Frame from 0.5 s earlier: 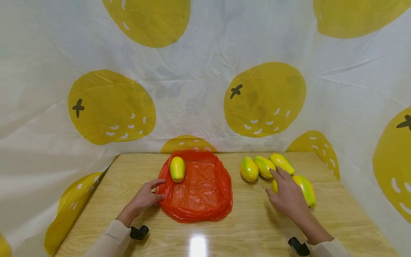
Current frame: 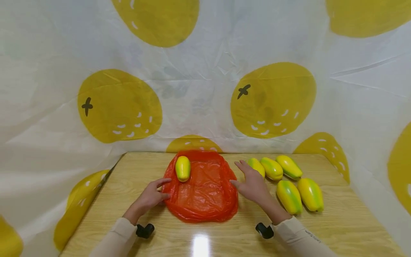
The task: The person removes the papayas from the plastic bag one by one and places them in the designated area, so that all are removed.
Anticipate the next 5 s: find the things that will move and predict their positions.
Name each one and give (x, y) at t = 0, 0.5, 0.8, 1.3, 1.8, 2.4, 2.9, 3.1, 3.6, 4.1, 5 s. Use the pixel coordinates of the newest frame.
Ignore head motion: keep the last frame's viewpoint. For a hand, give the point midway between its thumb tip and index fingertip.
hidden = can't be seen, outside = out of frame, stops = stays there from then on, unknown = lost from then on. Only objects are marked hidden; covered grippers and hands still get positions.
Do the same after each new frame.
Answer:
yellow papaya: (183, 168) (183, 168) (183, 168) (183, 168) (183, 167) (186, 168) (199, 168) (205, 169) (218, 173) (234, 177) (254, 186)
right hand: (238, 172) (207, 168) (196, 164) (189, 164) (189, 165) (193, 166) (205, 167) (211, 168) (226, 173) (241, 178) (262, 187)

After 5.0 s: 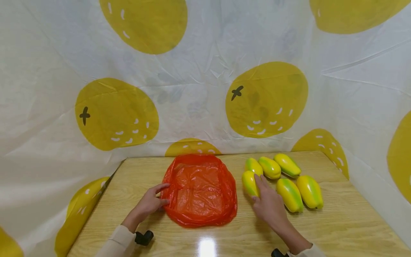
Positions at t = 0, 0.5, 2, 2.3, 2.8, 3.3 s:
yellow papaya: (252, 186) (257, 187) (261, 194) stops
right hand: (260, 186) (266, 188) (268, 196) stops

